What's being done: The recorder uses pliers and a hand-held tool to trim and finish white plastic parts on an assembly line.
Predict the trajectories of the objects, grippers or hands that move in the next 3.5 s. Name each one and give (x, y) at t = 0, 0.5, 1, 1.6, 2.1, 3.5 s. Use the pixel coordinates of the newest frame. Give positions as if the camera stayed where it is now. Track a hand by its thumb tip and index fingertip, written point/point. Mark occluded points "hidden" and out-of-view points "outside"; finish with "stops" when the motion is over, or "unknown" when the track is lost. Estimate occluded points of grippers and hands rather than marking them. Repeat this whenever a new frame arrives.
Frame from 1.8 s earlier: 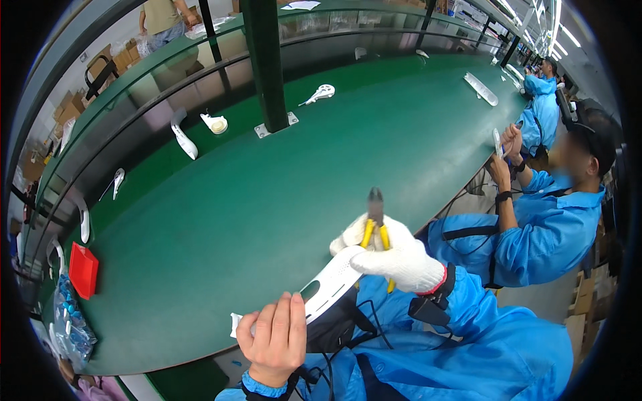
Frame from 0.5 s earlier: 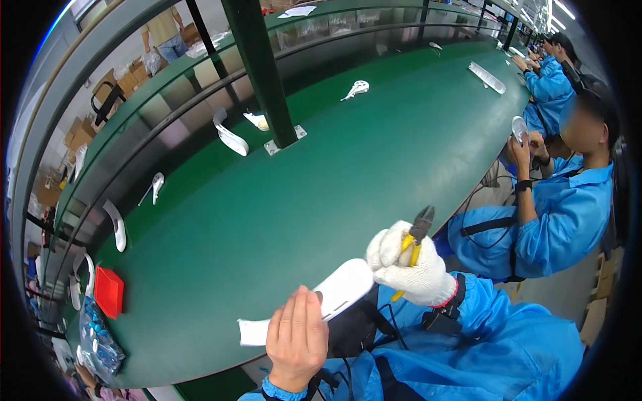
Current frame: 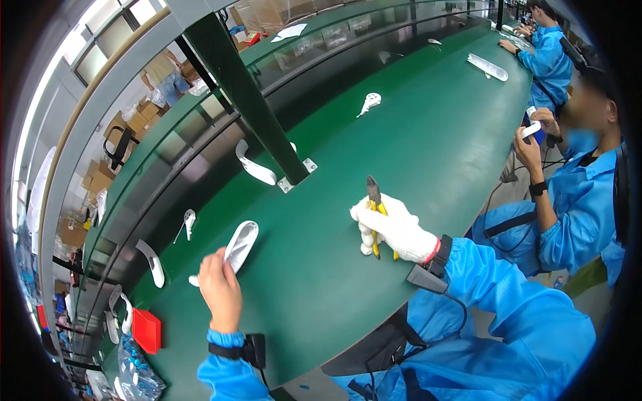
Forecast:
yellow-handled pliers: (377, 208) (378, 207) (367, 208) (309, 125) (329, 110) (327, 241)
curved white plastic shell: (234, 254) (233, 197) (238, 191) stops
curved white plastic shell: (259, 171) (259, 171) (259, 171) (282, 149) (304, 128) (316, 345)
left hand: (225, 262)/(225, 250) (221, 217)/(212, 202) (218, 290)/(207, 279) (222, 291)/(209, 279) (222, 291)/(209, 279) (329, 352)/(334, 332)
right hand: (361, 213)/(361, 216) (361, 215)/(361, 220) (350, 215)/(353, 220) (303, 142)/(313, 130) (322, 124)/(322, 124) (323, 278)/(319, 262)

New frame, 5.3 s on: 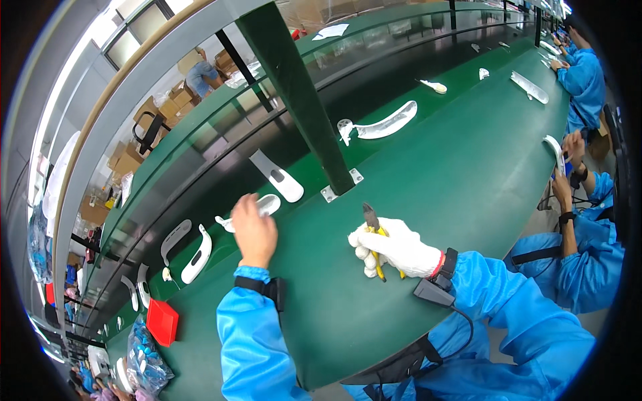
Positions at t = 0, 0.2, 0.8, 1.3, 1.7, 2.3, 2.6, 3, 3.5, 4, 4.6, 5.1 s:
yellow-handled pliers: (375, 230) (373, 231) (383, 226) (361, 246) (359, 245) (349, 241) (348, 239) (352, 236) (349, 239) (339, 244) (367, 223) (367, 220)
curved white plastic shell: (256, 210) (392, 104) stops
curved white plastic shell: (282, 180) (283, 176) (305, 151) (266, 184) (269, 240) (297, 328) (291, 318) stops
curved white plastic shell: (198, 256) (198, 256) (198, 256) (198, 256) (198, 256) (198, 256) (198, 256) (230, 228) (245, 263) (274, 266) (299, 236) (304, 231)
curved white plastic shell: (175, 239) (175, 239) (175, 239) (175, 239) (175, 239) (175, 239) (175, 239) (175, 239) (175, 239) (175, 239) (228, 188) (218, 212)
left hand: (265, 216)/(257, 196) (308, 192)/(297, 171) (325, 169)/(324, 164) (238, 207)/(244, 191) (229, 261)/(237, 243) (260, 286)/(271, 286) (233, 253)/(222, 238) (226, 239)/(216, 230) (229, 265)/(229, 261) (253, 262)/(255, 257) (233, 214)/(228, 203) (224, 253)/(213, 232)
right hand: (365, 235)/(360, 242) (362, 236)/(359, 242) (371, 234)/(365, 237) (345, 252)/(343, 257) (343, 252)/(340, 257) (330, 243)/(331, 242) (330, 243)/(330, 242) (335, 242)/(332, 242) (332, 244)/(330, 243) (322, 264)/(325, 255) (348, 222)/(352, 224) (349, 220)/(353, 222)

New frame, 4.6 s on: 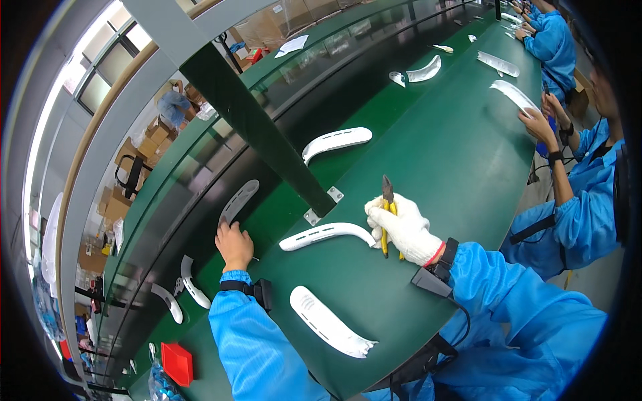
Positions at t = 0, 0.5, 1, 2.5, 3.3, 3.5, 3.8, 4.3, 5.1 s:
yellow-handled pliers: (388, 206) (387, 203) (398, 197) (387, 213) (390, 209) (389, 211) (355, 220) (313, 221) (257, 221)
curved white plastic shell: (237, 204) (245, 221) (311, 295) (284, 316) (191, 304) (182, 316) stops
curved white plastic shell: (194, 288) (194, 288) (194, 288) (194, 288) (194, 288) (194, 288) (194, 288) (235, 242) (222, 247)
curved white plastic shell: (172, 305) (172, 305) (172, 305) (172, 305) (172, 305) (172, 305) (182, 300) (197, 275) (145, 305)
left hand: (242, 232)/(235, 222) (247, 270)/(232, 249) (284, 328)/(270, 311) (276, 315)/(273, 306) (195, 302)/(184, 291) (223, 295)/(214, 284) (238, 271)/(228, 260) (248, 258)/(248, 247) (163, 272)/(139, 263)
right hand: (371, 209)/(374, 211) (371, 206)/(374, 209) (379, 202)/(378, 200) (371, 219)/(365, 222) (376, 207)/(371, 207) (374, 210)/(369, 210) (337, 229)/(341, 225) (261, 223)/(277, 212) (260, 231)/(253, 215)

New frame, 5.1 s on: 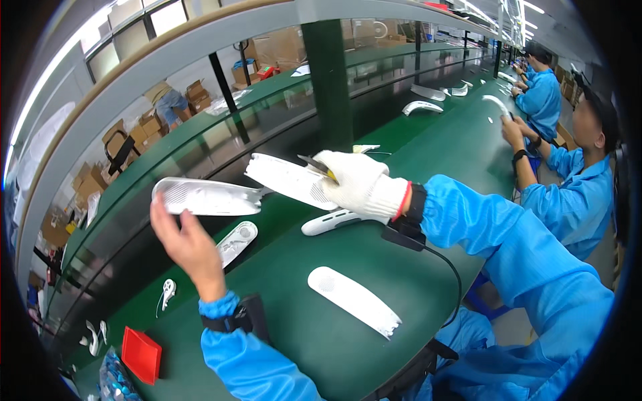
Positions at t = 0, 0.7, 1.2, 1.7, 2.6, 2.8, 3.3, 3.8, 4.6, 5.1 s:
yellow-handled pliers: (323, 170) (409, 208) (414, 231) (382, 218) (422, 205) (439, 198) (439, 223) (375, 254) (384, 291) (356, 323)
curved white plastic shell: (354, 301) (354, 301) (354, 301) (328, 328) (331, 311) (331, 311) (322, 310) (291, 327) (365, 369) (373, 371)
curved white plastic shell: (331, 222) (331, 222) (331, 222) (331, 222) (381, 206) (399, 194) (412, 174) stops
curved white plastic shell: (292, 181) (366, 208) (378, 235) (338, 280) (338, 280) (338, 280) (338, 280) (345, 257) (385, 205) (385, 205)
curved white plastic shell: (208, 197) (327, 262) (367, 240) (367, 240) (394, 215) (410, 203) (419, 191) stops
left hand: (183, 212)/(157, 192) (270, 258)/(251, 230) (306, 279)/(294, 258) (349, 344)/(330, 324) (212, 391)/(206, 383) (186, 394)/(172, 383) (376, 340)/(366, 317) (327, 361)/(318, 349) (345, 394)/(378, 365) (354, 380)/(388, 355)
right hand: (326, 179)/(318, 166) (406, 213)/(397, 196) (409, 238)/(405, 223) (375, 232)/(375, 211) (418, 218)/(423, 208) (432, 209)/(438, 200) (425, 236)/(427, 209) (392, 263)/(387, 250) (374, 300)/(365, 298) (342, 335)/(336, 335)

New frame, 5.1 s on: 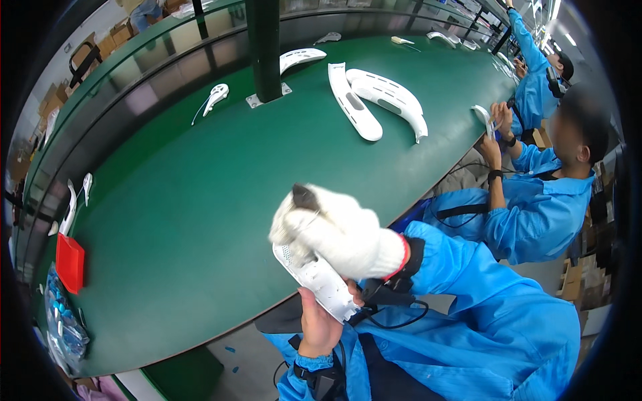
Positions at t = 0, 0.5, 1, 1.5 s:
yellow-handled pliers: (307, 200) (289, 218) (302, 227) (305, 227)
curved white plastic shell: (317, 281) (324, 290) (333, 305) (326, 296)
left hand: (296, 288)/(335, 265) (296, 286)/(322, 260) (301, 293)/(323, 267) (299, 295)/(325, 270)
right hand: (289, 211)/(281, 216) (269, 233)/(273, 240) (269, 245)/(276, 250) (284, 244)/(284, 254)

